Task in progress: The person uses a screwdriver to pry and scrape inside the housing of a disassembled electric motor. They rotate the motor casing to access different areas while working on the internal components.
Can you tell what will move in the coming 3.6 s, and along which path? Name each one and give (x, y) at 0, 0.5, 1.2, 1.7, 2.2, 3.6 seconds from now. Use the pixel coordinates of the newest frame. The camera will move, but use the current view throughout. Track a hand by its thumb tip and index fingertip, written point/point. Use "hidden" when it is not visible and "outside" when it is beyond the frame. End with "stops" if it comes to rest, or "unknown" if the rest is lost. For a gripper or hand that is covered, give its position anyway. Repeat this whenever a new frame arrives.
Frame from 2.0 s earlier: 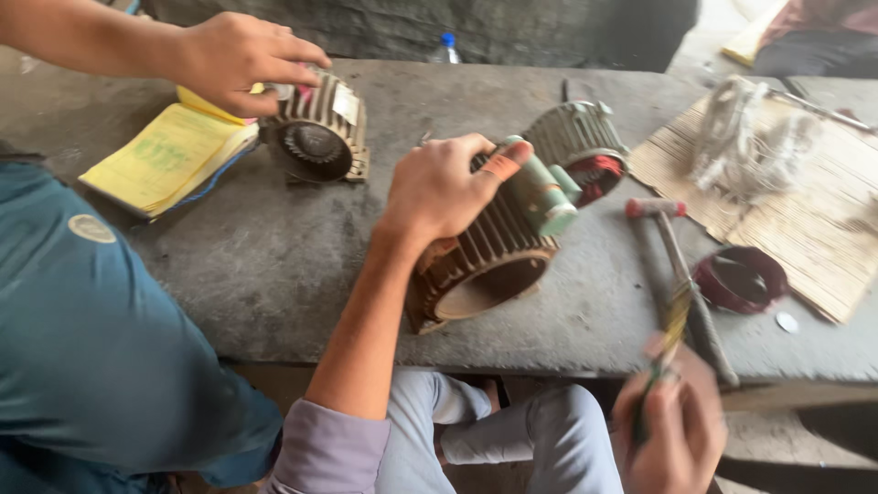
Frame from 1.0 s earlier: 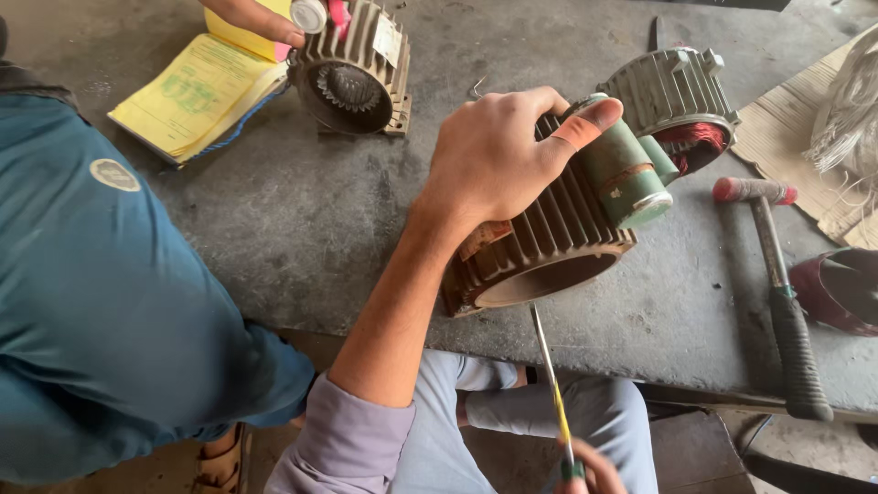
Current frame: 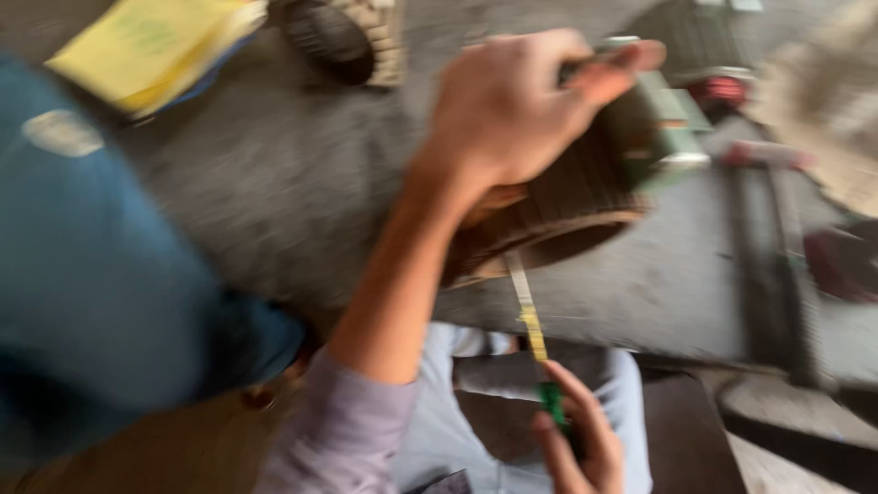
rusty finned motor housing with green capacitors: (560, 181) (558, 182) (585, 177) (593, 169) (595, 177) (558, 181)
green-handled screwdriver: (535, 340) (544, 348) hidden hidden (573, 322) (531, 344)
left hand: (629, 84)/(570, 110) (639, 68)/(575, 103) (666, 61)/(584, 66) (697, 33)/(616, 84) (685, 59)/(608, 89) (640, 64)/(594, 61)

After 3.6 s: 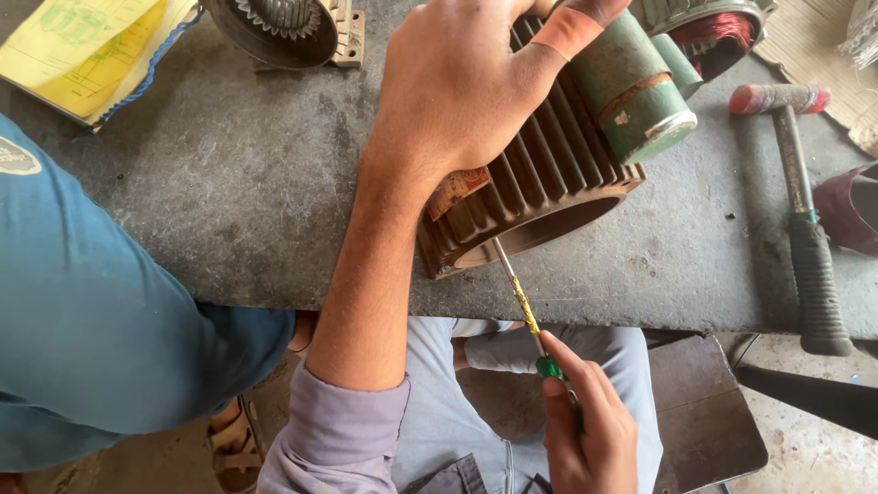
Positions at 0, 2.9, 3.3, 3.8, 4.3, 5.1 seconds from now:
rusty finned motor housing with green capacitors: (542, 158) (562, 158) (543, 160) (492, 169) (495, 172) (542, 158)
green-handled screwdriver: (532, 327) (548, 299) (532, 325) (492, 327) (479, 325) (523, 327)
left hand: (621, 15)/(575, 14) (639, 30)/(564, 56) (624, 21)/(552, 42) (566, 15)/(512, 25) (566, 18)/(518, 34) (612, 21)/(559, 39)
right hand: (556, 382)/(553, 338) (557, 347)/(565, 311) (534, 380)/(543, 339) (499, 388)/(509, 343) (494, 378)/(493, 336) (547, 359)/(527, 330)

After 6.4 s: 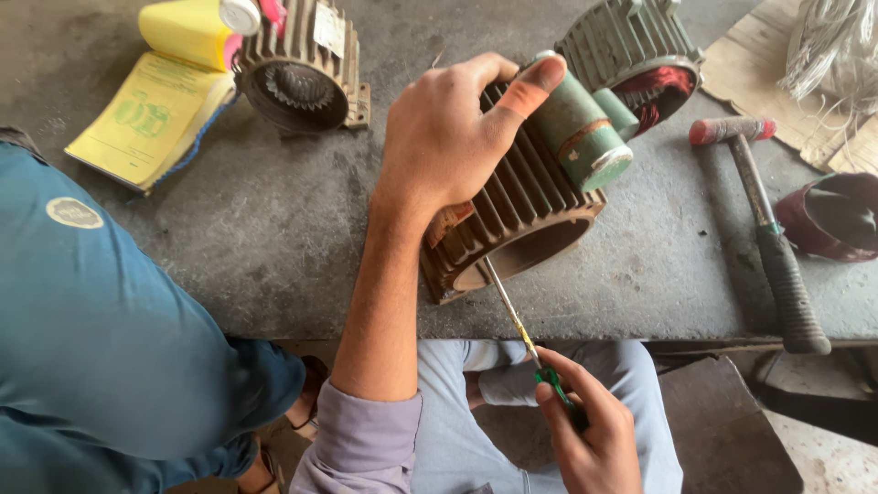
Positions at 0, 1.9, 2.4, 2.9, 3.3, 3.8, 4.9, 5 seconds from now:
rusty finned motor housing with green capacitors: (519, 195) (498, 215) (539, 199) (574, 181) (583, 177) (554, 188) (519, 197) (516, 198)
green-handled screwdriver: (530, 346) hidden hidden (544, 385) (549, 354) (532, 335) (492, 330) (488, 329)
left hand: (551, 80)/(517, 92) (538, 102)/(490, 112) (586, 87)/(529, 108) (631, 62)/(574, 89) (636, 55)/(595, 53) (609, 56)/(569, 82) (567, 69)/(532, 86) (561, 71)/(528, 90)

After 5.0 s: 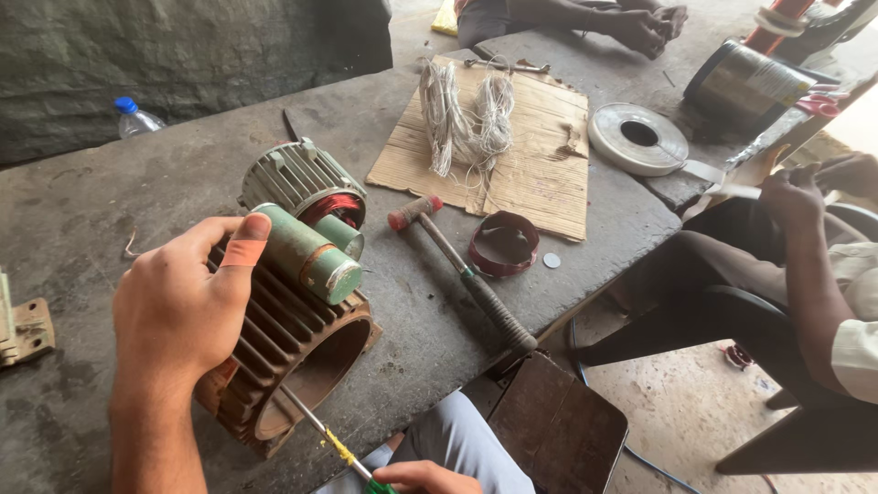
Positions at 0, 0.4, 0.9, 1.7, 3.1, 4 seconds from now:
rusty finned motor housing with green capacitors: (285, 333) (296, 333) (299, 329) (300, 324) (314, 314) (313, 312)
green-handled screwdriver: (346, 454) (353, 456) (362, 448) (352, 446) (402, 442) (381, 443)
left hand: (260, 219)/(251, 235) (266, 215)/(257, 230) (277, 214)/(265, 235) (278, 216)/(264, 234) (285, 210)/(278, 229) (289, 210)/(279, 230)
right hand: (401, 487)/(385, 473) (397, 493)/(389, 471) (419, 490)/(401, 456) (379, 481)/(364, 478) outside/(443, 485) (425, 489)/(403, 487)

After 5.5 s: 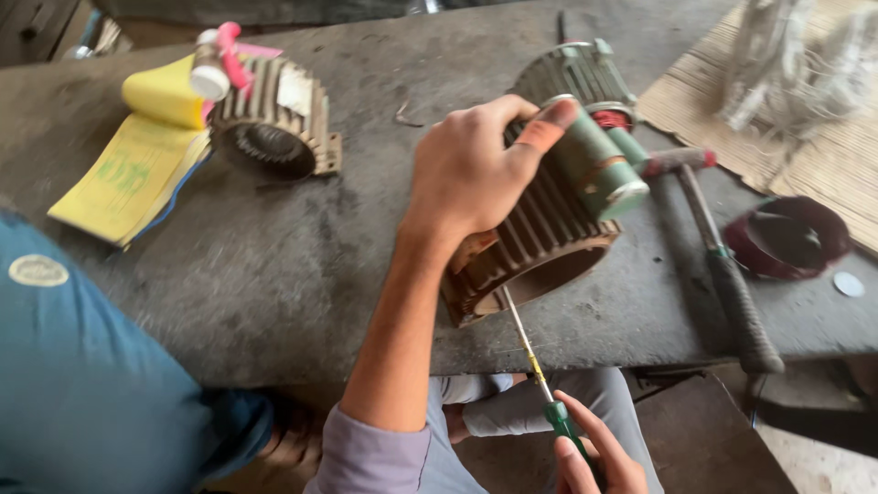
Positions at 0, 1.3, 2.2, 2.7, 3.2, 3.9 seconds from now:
rusty finned motor housing with green capacitors: (535, 220) (517, 227) (526, 227) (523, 241) (487, 254) (466, 227)
green-handled screwdriver: (539, 375) (518, 375) (568, 380) (563, 386) (513, 383) (564, 389)
left hand: (569, 110)/(537, 133) (557, 112)/(526, 123) (600, 107)/(557, 106) (730, 213)/(626, 196) (686, 226)/(591, 201) (644, 72)/(552, 122)
right hand: (560, 439)/(563, 395) (541, 453)/(545, 402) (587, 461)/(594, 412) (576, 447)/(588, 402) (533, 425)/(542, 381) (590, 463)/(596, 412)

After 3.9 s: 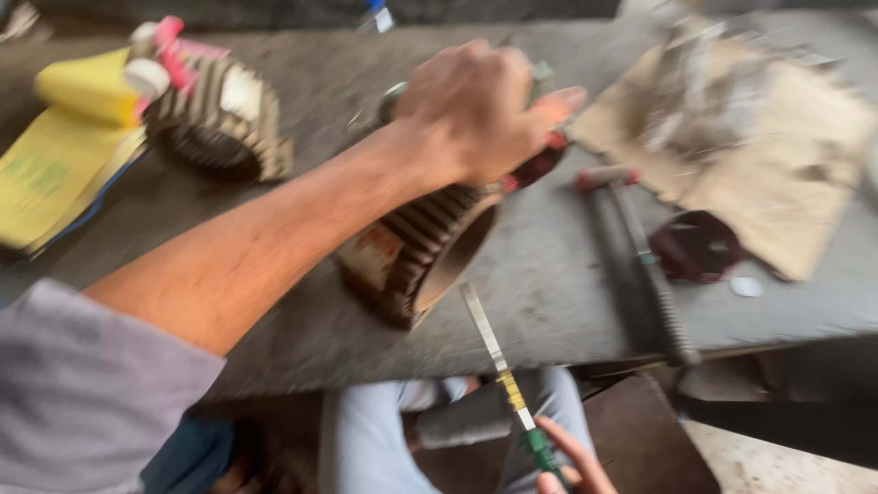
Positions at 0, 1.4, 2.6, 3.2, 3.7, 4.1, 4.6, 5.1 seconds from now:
rusty finned motor housing with green capacitors: (418, 233) (287, 300) (383, 186) (373, 199) (358, 203) (402, 213) (387, 217) (404, 207)
green-handled screwdriver: (513, 391) (441, 406) (504, 369) (499, 379) (481, 414) (504, 378) (495, 349) (494, 349)
left hand: (578, 94)/(498, 136) (177, 346)/(179, 343) (377, 261)/(280, 169) (372, 292)/(291, 197) (292, 257)/(297, 155) (361, 290)/(320, 186) (338, 303)/(318, 179) (400, 131)/(395, 143)
right hand: (538, 460)/(543, 411) (474, 480)/(474, 419) (529, 438)/(536, 386) (524, 455)/(530, 404) (502, 488)/(510, 432) (531, 455)/(537, 400) (523, 410)/(527, 360) (522, 412)/(525, 366)

